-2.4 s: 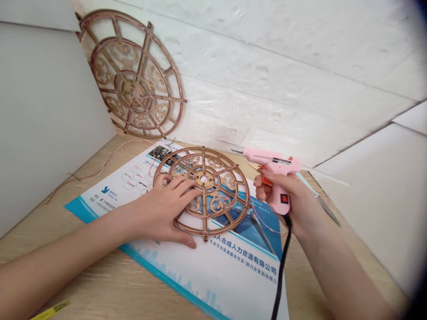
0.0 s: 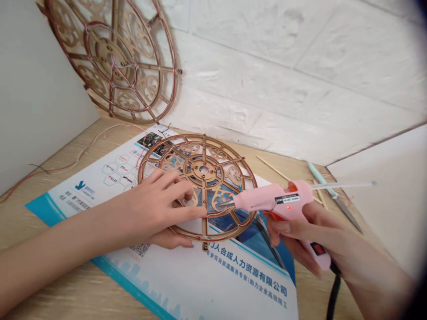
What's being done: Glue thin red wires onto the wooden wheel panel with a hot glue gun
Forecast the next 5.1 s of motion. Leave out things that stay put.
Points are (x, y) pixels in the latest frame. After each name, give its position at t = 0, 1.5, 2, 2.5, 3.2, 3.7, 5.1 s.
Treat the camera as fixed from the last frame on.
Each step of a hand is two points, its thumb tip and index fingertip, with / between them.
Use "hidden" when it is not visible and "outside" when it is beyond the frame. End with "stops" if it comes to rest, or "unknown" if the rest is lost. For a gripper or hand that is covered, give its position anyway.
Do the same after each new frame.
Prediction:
pink hot glue gun: (288, 206) (278, 215) (279, 214) (282, 216) (277, 213) hidden hidden
right hand: (266, 218)/(274, 244) (258, 226)/(282, 249) (259, 230)/(279, 254) (264, 235)/(290, 256) (262, 229)/(288, 260) unknown

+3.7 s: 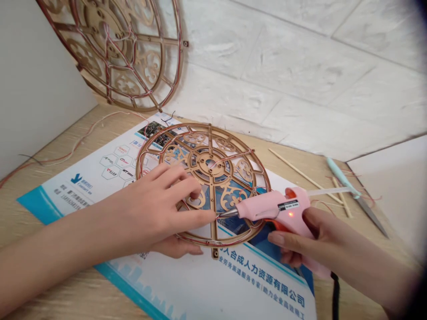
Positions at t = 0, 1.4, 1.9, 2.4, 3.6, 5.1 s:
pink hot glue gun: hidden hidden hidden (352, 183) (342, 185) (345, 186)
round wooden wheel panel: (209, 167) (206, 164) (206, 164) (205, 164) (203, 162) (202, 162)
left hand: (202, 239)/(212, 216) (202, 229)/(215, 211) (200, 228)/(215, 210) (203, 234)/(212, 213) stops

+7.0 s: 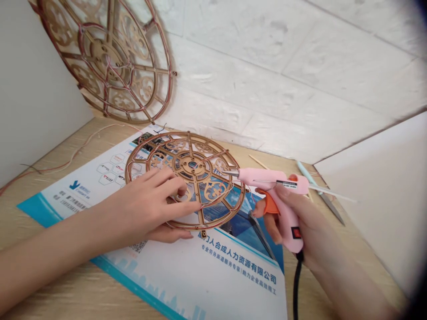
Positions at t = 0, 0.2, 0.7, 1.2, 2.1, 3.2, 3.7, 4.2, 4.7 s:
right hand: (273, 181)/(257, 214) (273, 183)/(257, 216) (276, 181)/(264, 217) (267, 183)/(270, 223) (268, 184)/(268, 219) (272, 182)/(277, 227) (272, 188)/(273, 223) (271, 190)/(274, 223) (271, 188)/(277, 227)

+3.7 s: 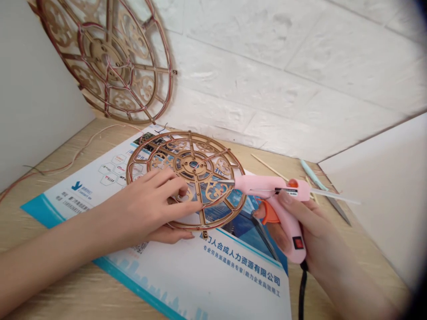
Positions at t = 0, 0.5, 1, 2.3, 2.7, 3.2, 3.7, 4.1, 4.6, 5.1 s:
pink hot glue gun: (280, 196) (284, 198) (283, 198) (286, 194) (284, 196) (280, 199) (282, 201) (279, 207) (273, 209) (271, 207)
left hand: (192, 226)/(199, 207) (192, 228)/(200, 208) (191, 227)/(200, 208) (192, 227)/(200, 208) (191, 227)/(199, 208) (192, 227)/(199, 208) (192, 228)/(200, 208) (192, 226)/(198, 208) (193, 233)/(201, 213) (193, 238)/(198, 213)
right hand: (275, 188)/(276, 224) (274, 190)/(277, 224) (274, 188)/(281, 228) (273, 191)/(267, 214) (271, 191)/(266, 216) (270, 197)/(273, 221) (266, 198)/(259, 201) (265, 208)/(262, 213) (257, 206)/(259, 210) (272, 212)/(256, 209)

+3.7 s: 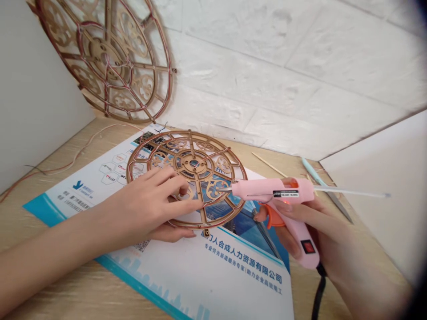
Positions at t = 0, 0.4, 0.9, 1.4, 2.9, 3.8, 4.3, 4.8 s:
pink hot glue gun: (283, 198) (281, 204) (277, 207) (277, 207) hidden (290, 197) (292, 192) (306, 177)
left hand: (193, 225)/(201, 207) (193, 224)/(198, 206) (194, 231)/(202, 211) (194, 236)/(199, 211) (193, 230)/(199, 211) (194, 228)/(200, 210) (194, 229)/(200, 209) (191, 227)/(203, 210)
right hand: (267, 195)/(260, 199) (266, 205)/(263, 210) (258, 204)/(260, 208) (274, 209)/(257, 207) unknown

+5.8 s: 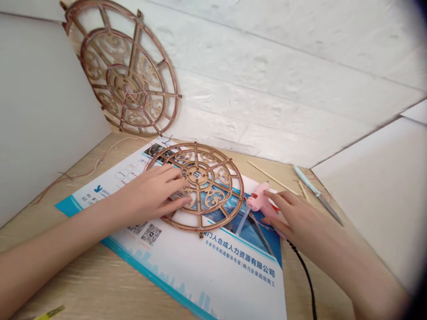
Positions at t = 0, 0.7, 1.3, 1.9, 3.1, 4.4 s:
pink hot glue gun: (263, 203) (270, 218) stops
round wooden wheel panel: (197, 178) (193, 178) (195, 179) (197, 177) (189, 187) (189, 187)
short wooden stick: (304, 192) (304, 192) (304, 192) (307, 191) (191, 172) (181, 181)
left hand: (188, 196)/(190, 189) (177, 168)/(179, 167) (179, 173)/(179, 176) (178, 174)/(179, 176) (185, 170)/(193, 168) (175, 174)/(181, 180)
right hand: (265, 211)/(261, 194) (209, 168)/(205, 166) (264, 166)/(267, 164) (287, 185)/(292, 184) (196, 172)/(199, 175) (201, 174)/(198, 196)

